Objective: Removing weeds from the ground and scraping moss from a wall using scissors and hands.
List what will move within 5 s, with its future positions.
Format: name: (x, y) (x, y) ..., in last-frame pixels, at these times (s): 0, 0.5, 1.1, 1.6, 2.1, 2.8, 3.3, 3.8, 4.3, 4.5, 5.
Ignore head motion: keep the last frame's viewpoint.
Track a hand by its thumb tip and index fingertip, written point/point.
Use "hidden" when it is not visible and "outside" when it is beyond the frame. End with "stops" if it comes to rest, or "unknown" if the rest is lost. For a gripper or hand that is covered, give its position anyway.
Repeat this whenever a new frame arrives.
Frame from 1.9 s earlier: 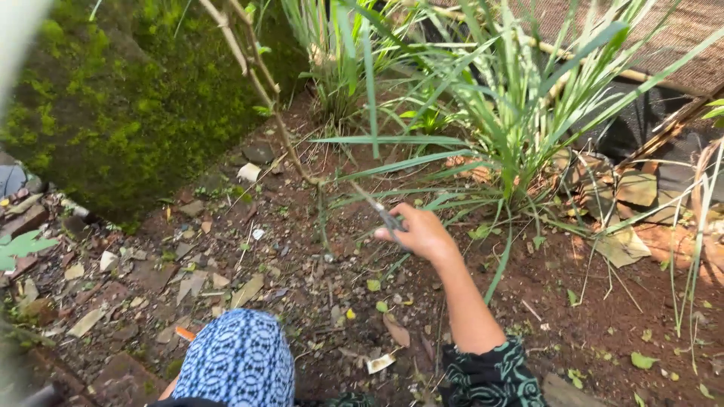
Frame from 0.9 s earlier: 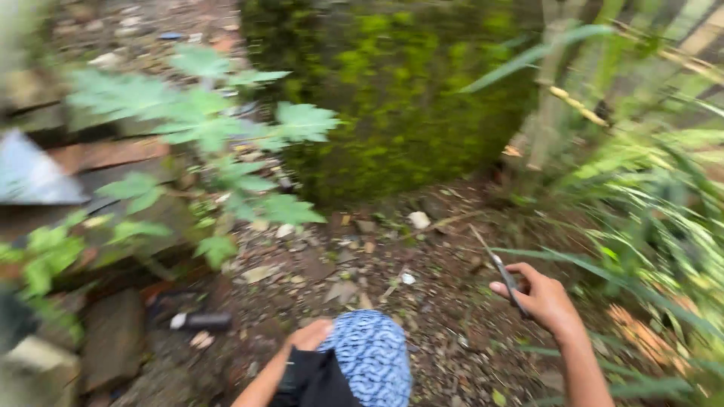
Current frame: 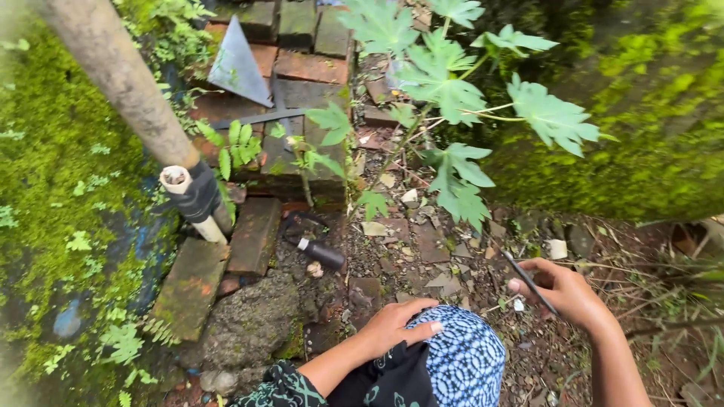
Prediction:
gray-handled scissors: (523, 277) (440, 240) (396, 212) (398, 211) (393, 208) (427, 206) (418, 199) (432, 219) hidden hidden hidden
small papaya leaves with stalks: (372, 203) (372, 203) (375, 225) (368, 227) (367, 229) (367, 165) (369, 171) (371, 177) (403, 214) (367, 191) (416, 190)
left hand: (437, 322)/(441, 302) (388, 222)/(362, 201) (371, 212)/(368, 200) (363, 222)/(373, 212) (363, 225)/(374, 215) (376, 161)/(377, 156) (387, 161)/(392, 162) (368, 167)/(366, 166) (397, 204)/(395, 201) (403, 194)/(402, 189) (406, 172)/(407, 178)
right hand: (512, 285)/(514, 272) (439, 254)/(441, 257) (392, 219)/(397, 230) (398, 218)/(401, 228) (392, 216)/(397, 225) (412, 209)/(422, 205) (410, 208)/(416, 203) (425, 222)/(433, 217) (480, 228)/(477, 206) (486, 222)/(484, 210) (480, 203)/(478, 193)

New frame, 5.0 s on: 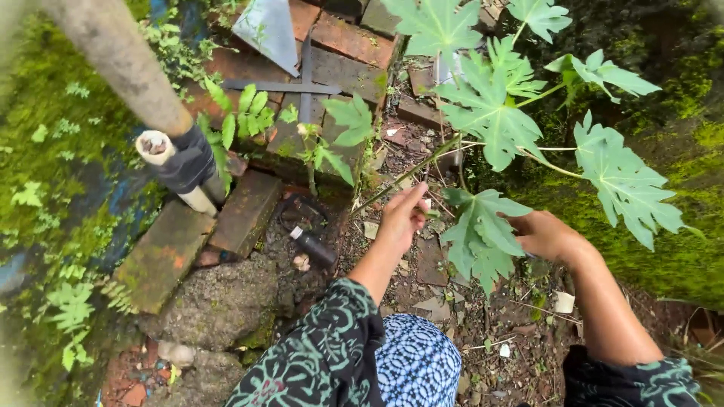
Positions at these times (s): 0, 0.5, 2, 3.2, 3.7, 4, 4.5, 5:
gray-handled scissors: hidden (524, 306) (447, 190) (454, 187) (448, 213) (476, 269) (471, 290) (388, 285)
small papaya leaves with stalks: (430, 210) (421, 204) (454, 237) (451, 237) (445, 246) (429, 236) (346, 277) (261, 332)
left hand: (425, 186)/(425, 191) (419, 194)/(417, 190) (422, 192)/(426, 192) (427, 193)/(426, 192) (420, 210)/(421, 208) (418, 229)/(421, 227) (357, 260)/(355, 254) (257, 309)/(256, 301)
right hand: (497, 242)/(497, 228) (515, 329)/(512, 302) (450, 211)/(467, 196) (452, 214)/(478, 194) (450, 223)/(460, 211) (471, 283)/(474, 251) (480, 315)/(473, 279) (411, 309)/(400, 272)

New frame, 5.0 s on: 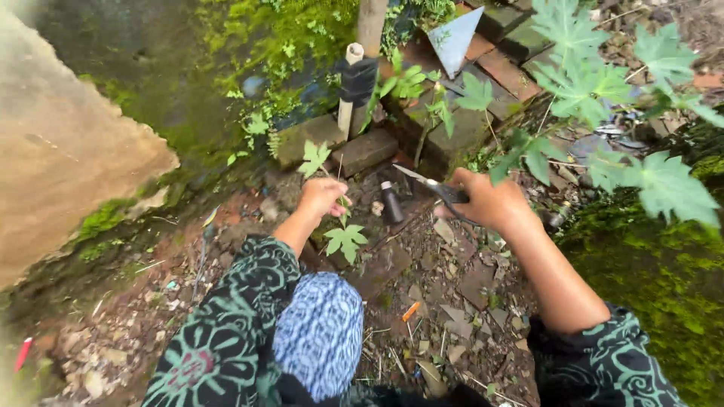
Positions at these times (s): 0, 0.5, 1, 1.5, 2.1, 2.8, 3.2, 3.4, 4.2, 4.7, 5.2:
gray-handled scissors: (437, 189) (388, 193) (330, 162) (326, 170) (243, 191) (27, 286) outside outside (55, 273) (157, 191) (224, 174)
small papaya leaves with stalks: (335, 206) (323, 199) (284, 193) (287, 201) (202, 248) outside outside outside outside hidden hidden
handful of small ferny weeds: (257, 125) (257, 125) (257, 125) (257, 125) (257, 125) (257, 125) (257, 125) (257, 125) (257, 125) (257, 125) (276, 114)
left hand: (343, 185)/(345, 184) (325, 194)/(328, 196) (266, 209)/(267, 216) (269, 210)/(268, 219) (201, 259)/(206, 251) outside outside outside (69, 264)/(91, 246) (170, 180)/(179, 180) (227, 161)/(242, 171)
right hand: (442, 211)/(449, 190) (396, 211)/(400, 195) (321, 179)/(338, 169) (323, 186)/(337, 174) (253, 203)/(255, 185) (44, 297)/(46, 272) outside outside (82, 272)/(60, 254) (242, 114)/(246, 116) (270, 114)/(286, 112)

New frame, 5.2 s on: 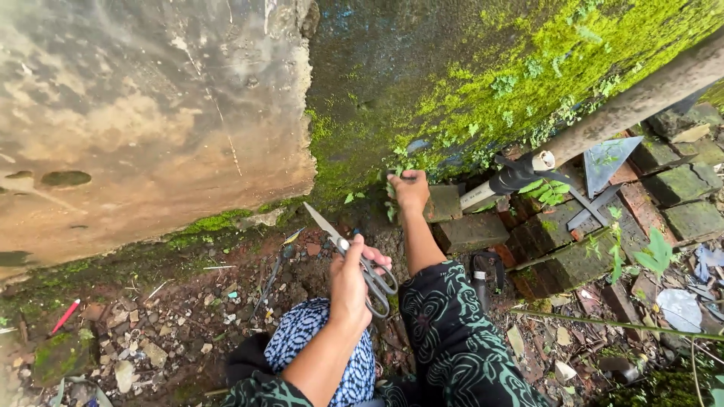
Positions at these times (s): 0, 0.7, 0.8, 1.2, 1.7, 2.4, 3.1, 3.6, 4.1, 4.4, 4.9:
gray-handled scissors: (351, 251) (354, 241) (354, 241) (362, 238) (364, 235) (366, 236) (362, 236) (359, 237) (373, 244) (389, 249) (416, 256)
handful of small ferny weeds: (397, 179) (445, 206) (453, 202) (464, 140) (480, 143) (513, 96) (465, 141) (415, 151) (442, 187) (487, 226) (508, 241)
left hand: (359, 237)/(372, 256) (362, 231)/(375, 250) (363, 230)/(376, 249) (371, 228)/(383, 246) (372, 225)/(384, 244) (375, 227)/(386, 244) (371, 226)/(384, 245) (370, 226)/(383, 246) (384, 233)/(398, 254) (399, 239)/(412, 260) (427, 249)/(435, 271)
right hand: (388, 174)/(403, 176) (446, 197)/(445, 192) (454, 190)/(453, 186) (470, 129)/(475, 132) (473, 140)/(471, 142) (501, 90)/(512, 91) (454, 140)/(452, 149) (405, 147)/(415, 153) (434, 183)/(440, 187) (484, 221)/(483, 216) (508, 240)/(505, 234)

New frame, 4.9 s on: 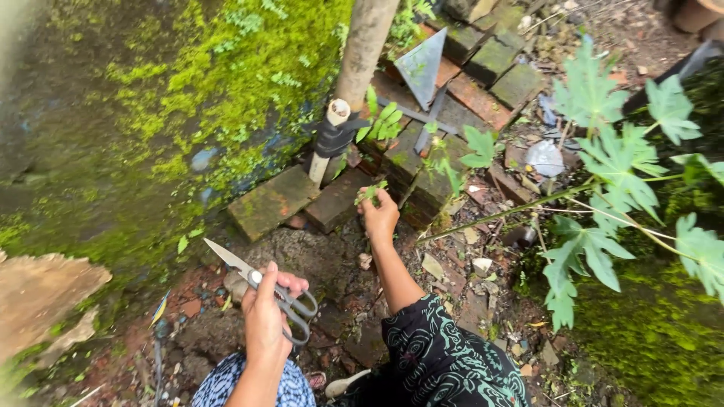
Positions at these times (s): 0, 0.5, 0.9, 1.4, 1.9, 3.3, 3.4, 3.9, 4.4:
gray-handled scissors: (260, 282) (267, 299) (267, 270) (299, 277) (231, 268) (161, 270) (128, 306) (109, 348) (92, 387)
handful of small ferny weeds: (371, 193) (383, 181) (390, 161) (410, 98) (409, 80) hidden hidden (367, 94) hidden
left hand: (271, 267)/(288, 285) (284, 277)/(295, 299) (287, 255)/(303, 263) (314, 271)/(324, 282) (255, 271)/(270, 279) (177, 245)/(194, 248) (151, 278)/(167, 281) (73, 399)/(92, 384) (111, 352)/(133, 344)
right hand: (367, 195)/(363, 190) (375, 186)/(371, 178) (382, 168)/(378, 157) (406, 113)/(403, 104) (400, 97)/(399, 91) (358, 111)/(356, 112) (354, 117)/(351, 122) (369, 103)/(364, 108) (352, 121)/(350, 129)

